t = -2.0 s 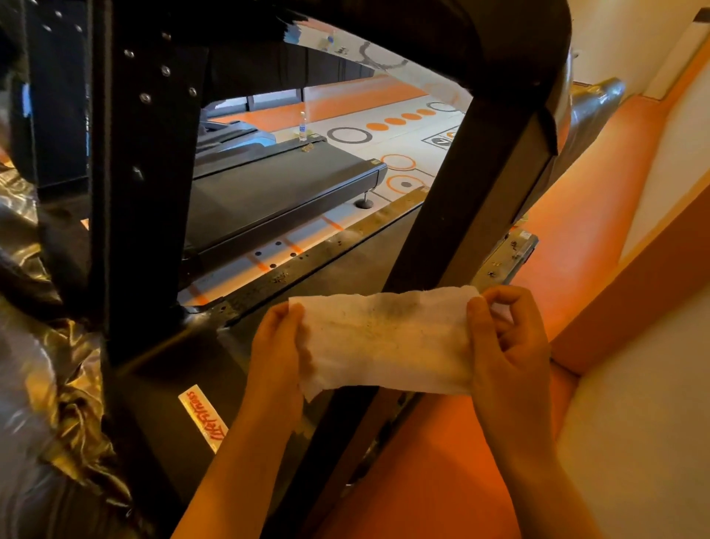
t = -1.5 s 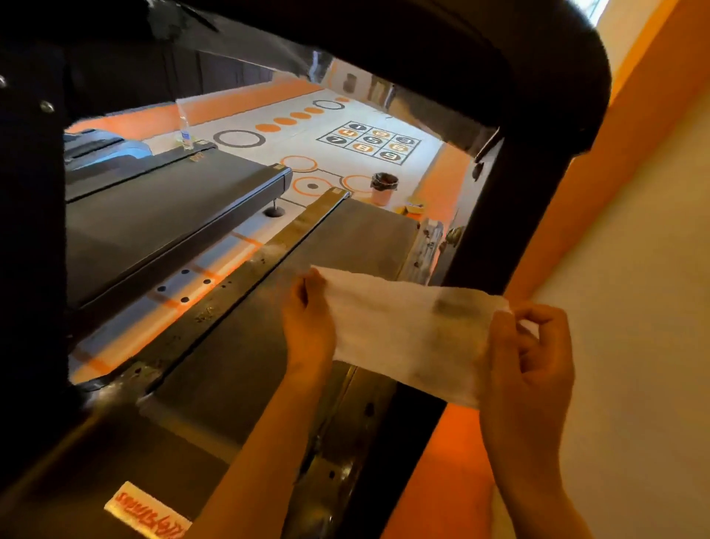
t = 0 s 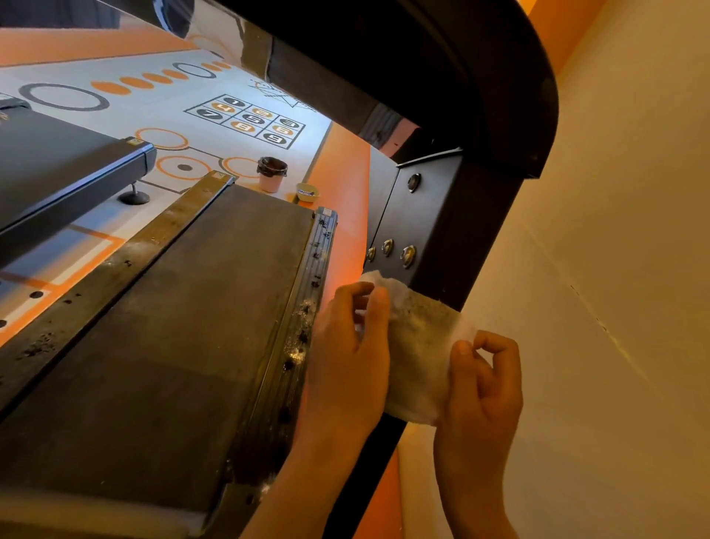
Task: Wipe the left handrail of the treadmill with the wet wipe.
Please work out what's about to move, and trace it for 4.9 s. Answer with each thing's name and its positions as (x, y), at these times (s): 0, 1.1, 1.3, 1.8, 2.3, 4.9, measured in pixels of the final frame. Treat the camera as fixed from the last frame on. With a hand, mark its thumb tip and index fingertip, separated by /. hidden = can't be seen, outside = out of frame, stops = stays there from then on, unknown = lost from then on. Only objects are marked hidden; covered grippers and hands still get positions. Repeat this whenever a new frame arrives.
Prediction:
white wet wipe: (419, 351) (407, 298) (413, 284) (380, 274) (371, 285) (359, 361)
left hand: (376, 287)/(386, 293) (453, 290)/(409, 261) (476, 279)/(419, 255) (401, 258)/(404, 253) (392, 267)/(384, 255) (354, 339)/(360, 315)
right hand: (467, 337)/(462, 343) (464, 317)/(468, 309) (463, 316)/(460, 288) (440, 334)/(432, 307) (442, 323)/(433, 301) unknown

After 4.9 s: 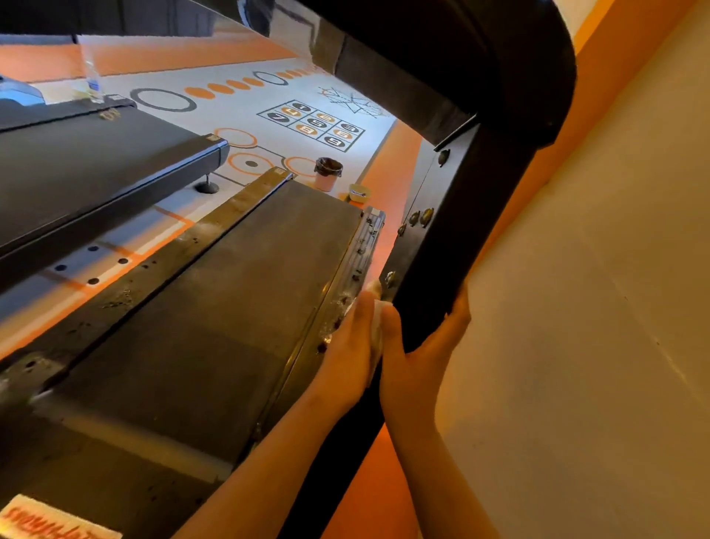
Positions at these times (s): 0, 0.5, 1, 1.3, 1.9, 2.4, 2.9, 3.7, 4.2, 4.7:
white wet wipe: (376, 317) (375, 313) (374, 310) (381, 316) (368, 355) (365, 322) (349, 333) (347, 345) (347, 346) (370, 302)

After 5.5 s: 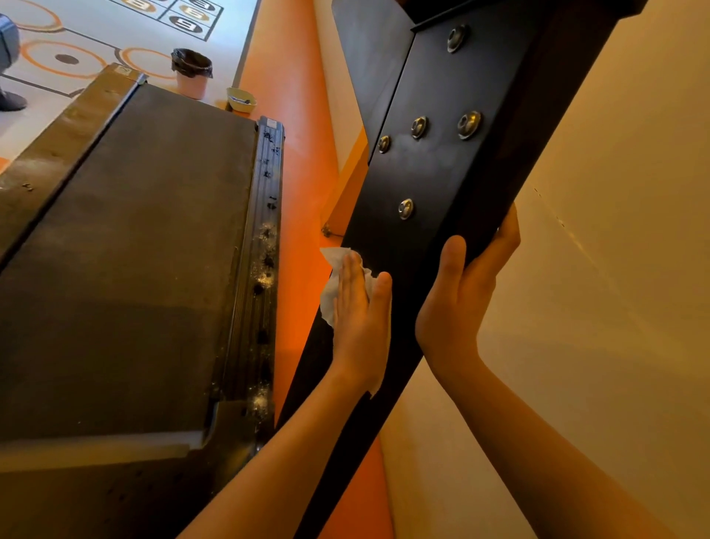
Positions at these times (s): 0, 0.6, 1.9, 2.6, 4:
white wet wipe: (351, 298) (341, 253) (333, 293) (339, 344) (339, 350)
left hand: (392, 271)/(353, 245) (366, 224)/(361, 236) (357, 267)/(334, 254) (383, 341)/(351, 299) (367, 325)/(352, 302)
right hand: (452, 236)/(496, 205) (451, 242)/(492, 207) (377, 286)/(368, 277) (367, 281)/(371, 277) (373, 279)/(371, 280)

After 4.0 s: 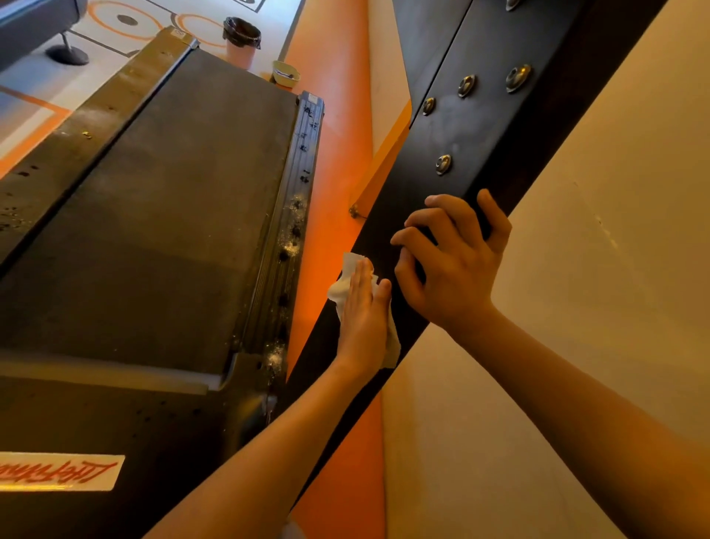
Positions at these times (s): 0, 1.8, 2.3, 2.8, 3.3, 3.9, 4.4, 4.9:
white wet wipe: (361, 300) (349, 309) (343, 311) (342, 264) (354, 288) (342, 309) (338, 282) (332, 333)
left hand: (391, 276)/(377, 261) (384, 306)/(361, 276) (376, 290)/(349, 273) (361, 243)/(372, 238) (383, 275)/(365, 250) (369, 296)/(347, 274) (355, 259)/(344, 250) (363, 316)/(338, 297)
right hand: (403, 228)/(401, 232) (399, 250)/(394, 237) (400, 248)/(395, 237) (402, 251)/(394, 239) (406, 248)/(399, 237) (403, 248)/(397, 245) stops

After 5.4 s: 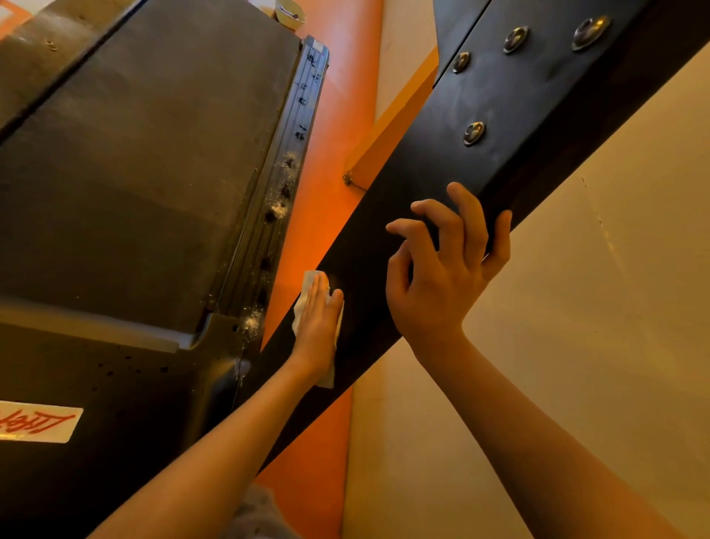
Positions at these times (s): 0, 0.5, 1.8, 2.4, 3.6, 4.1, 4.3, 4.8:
white wet wipe: (316, 313) (315, 276) (308, 289) (341, 231) (299, 338) (301, 297) (297, 309) (298, 350)
left hand: (349, 286)/(319, 268) (333, 247)/(323, 243) (319, 267)/(317, 259) (367, 243)/(360, 207) (316, 336)/(301, 309) (311, 284)/(307, 272) (317, 302)/(305, 285) (308, 336)/(301, 315)
right hand: (415, 225)/(399, 223) (415, 227)/(399, 224) (373, 273)/(364, 270) (372, 272)/(364, 269) (349, 289)/(346, 291) (351, 288)/(346, 291) (353, 289)/(348, 290) (347, 287)/(340, 289)

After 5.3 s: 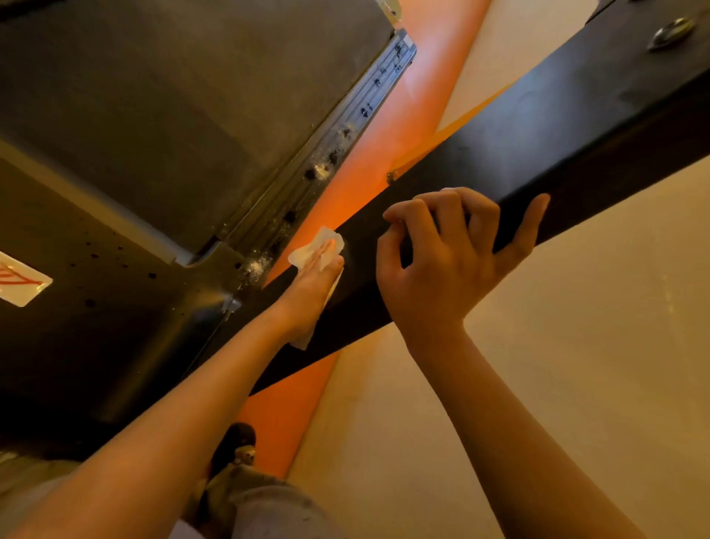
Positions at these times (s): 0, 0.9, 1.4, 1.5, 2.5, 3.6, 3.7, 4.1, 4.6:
white wet wipe: (317, 264) (299, 284) (284, 299) (285, 293) (275, 314) (268, 294) (252, 321) (227, 348) (264, 288)
left hand: (342, 251)/(331, 236) (322, 275)/(313, 257) (302, 295)/(296, 273) (306, 286)/(299, 266) (289, 311)/(294, 284) (284, 292)/(281, 273) (268, 315)/(266, 293) (244, 341)/(243, 323) (280, 281)/(278, 267)
right hand: (416, 203)/(403, 211) (395, 202)/(401, 210) (364, 223)/(372, 232) (362, 223)/(372, 232) (377, 222)/(371, 228) (380, 226)/(373, 233) (368, 243)/(362, 246) (345, 250)/(342, 255) (341, 255)/(338, 260)

